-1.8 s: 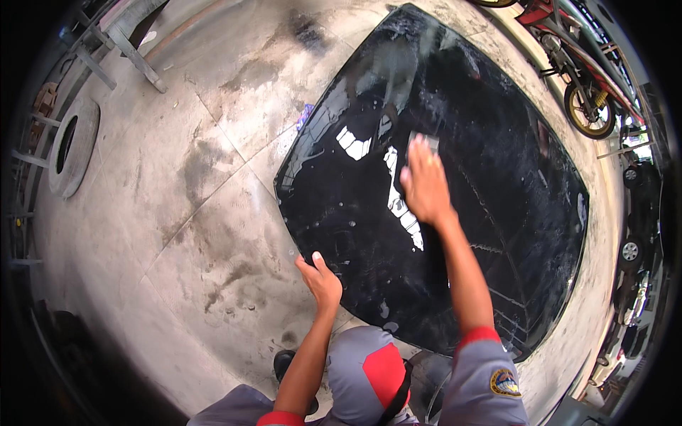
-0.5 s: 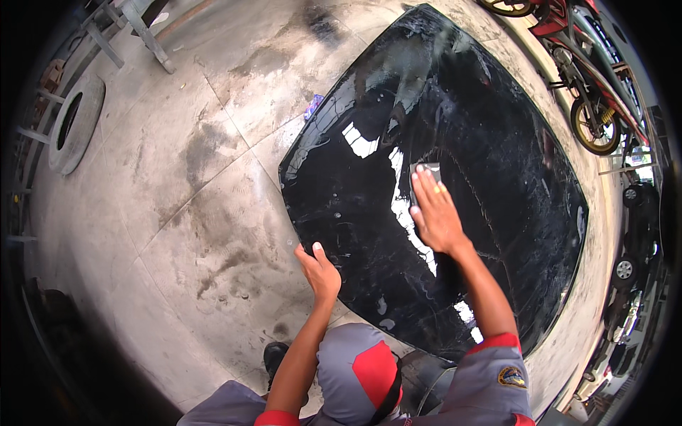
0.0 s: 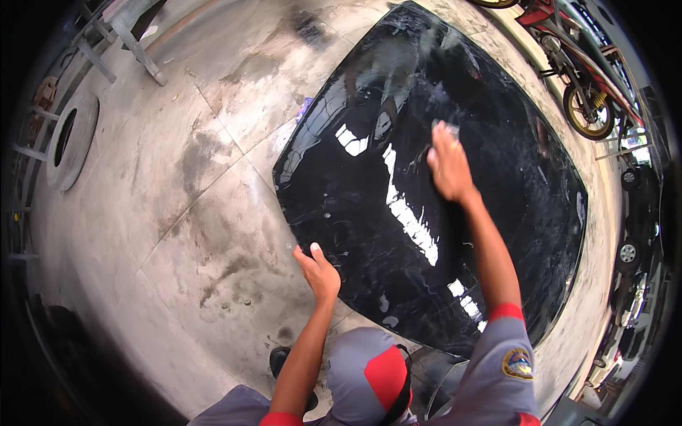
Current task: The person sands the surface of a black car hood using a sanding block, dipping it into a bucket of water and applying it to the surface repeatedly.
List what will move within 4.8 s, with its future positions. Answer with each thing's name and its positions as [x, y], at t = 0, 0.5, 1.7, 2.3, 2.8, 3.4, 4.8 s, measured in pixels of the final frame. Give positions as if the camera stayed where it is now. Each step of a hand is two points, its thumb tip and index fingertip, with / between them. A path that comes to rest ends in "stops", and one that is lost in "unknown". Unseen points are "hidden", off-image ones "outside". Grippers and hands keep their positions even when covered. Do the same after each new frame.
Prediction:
grey sanding block: [448, 134] [452, 137] [410, 172] [389, 251] [406, 189] [399, 182] [396, 240]
left hand: [317, 242]/[304, 242] [312, 246]/[299, 246] [317, 240]/[305, 245] [320, 243]/[307, 252] [312, 220]/[307, 219] [311, 225]/[307, 222] [304, 220]/[302, 218]
right hand: [439, 154]/[445, 130] [429, 159]/[439, 135] [383, 210]/[393, 178] [361, 264]/[375, 233] [381, 211]/[398, 181] [371, 218]/[387, 189] [370, 267]/[388, 239]

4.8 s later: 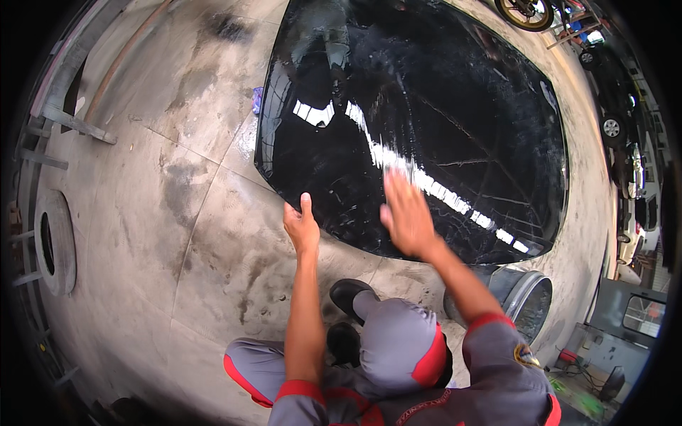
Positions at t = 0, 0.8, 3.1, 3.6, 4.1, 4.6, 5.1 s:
grey sanding block: [400, 176] [387, 190] [395, 230] [391, 201] [387, 199] [465, 241] [458, 232]
left hand: [307, 193]/[304, 191] [309, 191]/[305, 192] [303, 185]/[302, 199] [298, 189]/[299, 195] stops
right hand: [385, 210]/[391, 177] [373, 230]/[379, 195] [369, 263]/[376, 228] [365, 239]/[379, 202] [368, 245]/[381, 206] [434, 259]/[456, 237] [430, 252]/[452, 226]

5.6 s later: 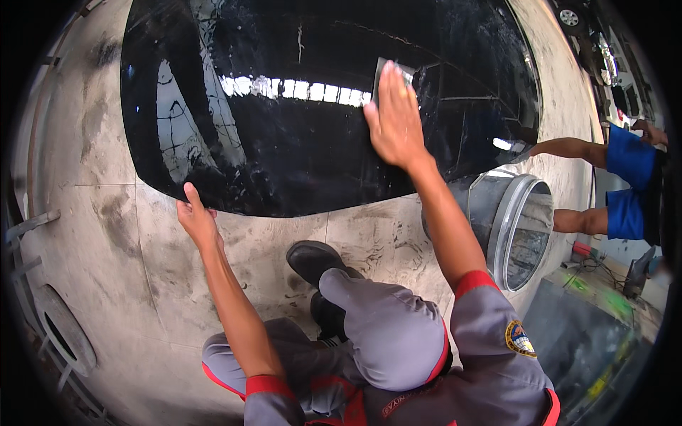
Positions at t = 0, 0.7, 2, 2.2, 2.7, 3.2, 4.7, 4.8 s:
grey sanding block: [395, 77] [320, 97] [249, 89] [225, 26] [217, 34] [256, 94] [270, 41] outside
left hand: [189, 184]/[198, 190] [188, 183]/[200, 194] [195, 188]/[197, 186] [205, 179]/[208, 181] [203, 182]/[202, 183] [200, 185]/[203, 189] [201, 194]/[202, 193] [207, 184]/[209, 184]
right hand: [369, 104]/[386, 70] [309, 148]/[304, 103] [256, 139]/[238, 100] [218, 60]/[212, 30] [216, 71]/[208, 40] [259, 145]/[245, 104] [273, 83]/[261, 49] [255, 18]/outside

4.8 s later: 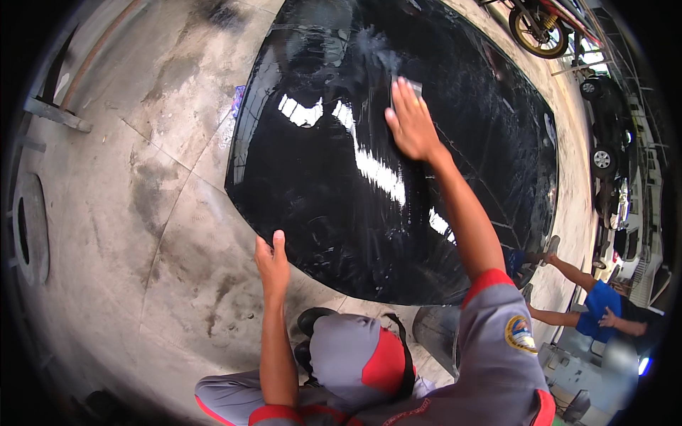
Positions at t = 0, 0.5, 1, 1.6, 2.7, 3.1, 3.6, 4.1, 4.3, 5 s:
grey sanding block: [409, 92] [418, 95] [410, 104] [393, 185] [377, 219] [377, 254] [440, 211] [460, 240] [418, 268] [474, 289]
left hand: [277, 230]/[272, 226] [275, 231]/[271, 228] [270, 234]/[270, 231] [256, 233]/[257, 238] [269, 223]/[262, 229] [273, 224]/[267, 224] [270, 219]/[266, 217] [264, 220]/[265, 225] [256, 222]/[257, 227] [285, 210]/[271, 171]
right hand: [388, 112]/[397, 85] [395, 115]/[407, 91] [389, 122]/[402, 96] [368, 216]/[381, 182] [357, 253]/[364, 217] [359, 283]/[365, 253] [413, 228]/[432, 202] [438, 248]/[456, 230] [393, 287]/[412, 265] [461, 291]/[478, 284]

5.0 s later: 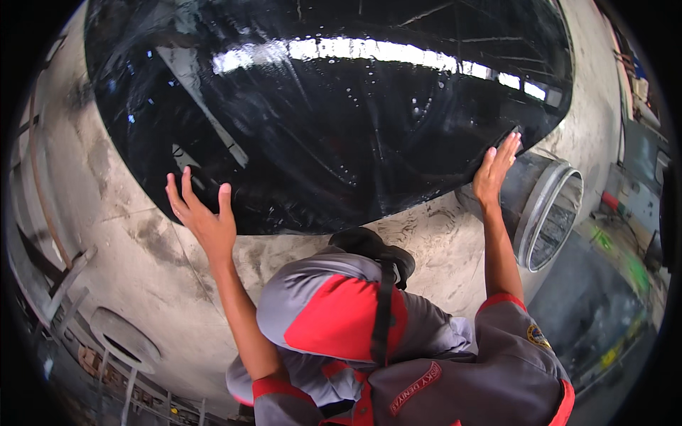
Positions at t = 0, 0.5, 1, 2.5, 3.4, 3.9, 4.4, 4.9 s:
grey sanding block: [509, 142] [515, 138] [511, 141] [439, 171] [466, 161] [469, 163] [432, 173] [428, 172]
left hand: [224, 184]/[183, 169] [221, 128]/[182, 106] [357, 175]/[368, 128] [292, 110]/[274, 55] [291, 106]/[283, 56] [285, 104]/[275, 53] [282, 104]/[274, 55] [273, 102]/[268, 53]
right hand: [493, 149]/[514, 134] [493, 140]/[516, 128] [489, 130]/[516, 124] [392, 168]/[433, 153] [433, 146]/[469, 142] [435, 149]/[469, 146] [387, 163]/[428, 154] [378, 167]/[420, 152]

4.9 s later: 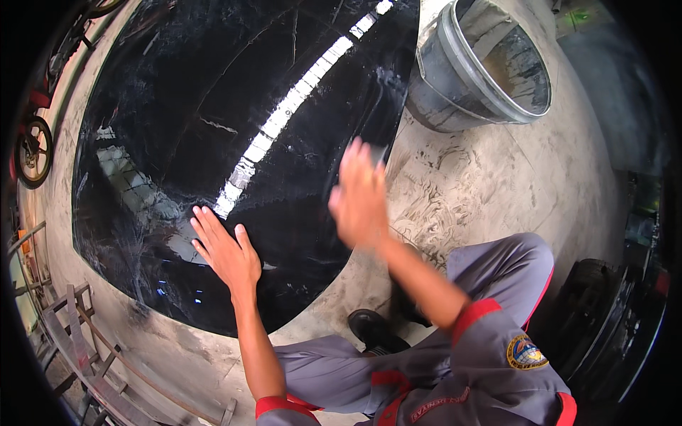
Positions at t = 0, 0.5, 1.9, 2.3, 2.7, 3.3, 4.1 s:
grey sanding block: [370, 157] [376, 127] [399, 84] [410, 48] [386, 54] [405, 46] [286, 188]
right hand: [335, 193]/[348, 153] [340, 157]/[359, 120] [367, 102]/[385, 72] [380, 63]/[397, 39] [354, 77]/[367, 48] [376, 59]/[391, 36] [273, 226]/[257, 187]

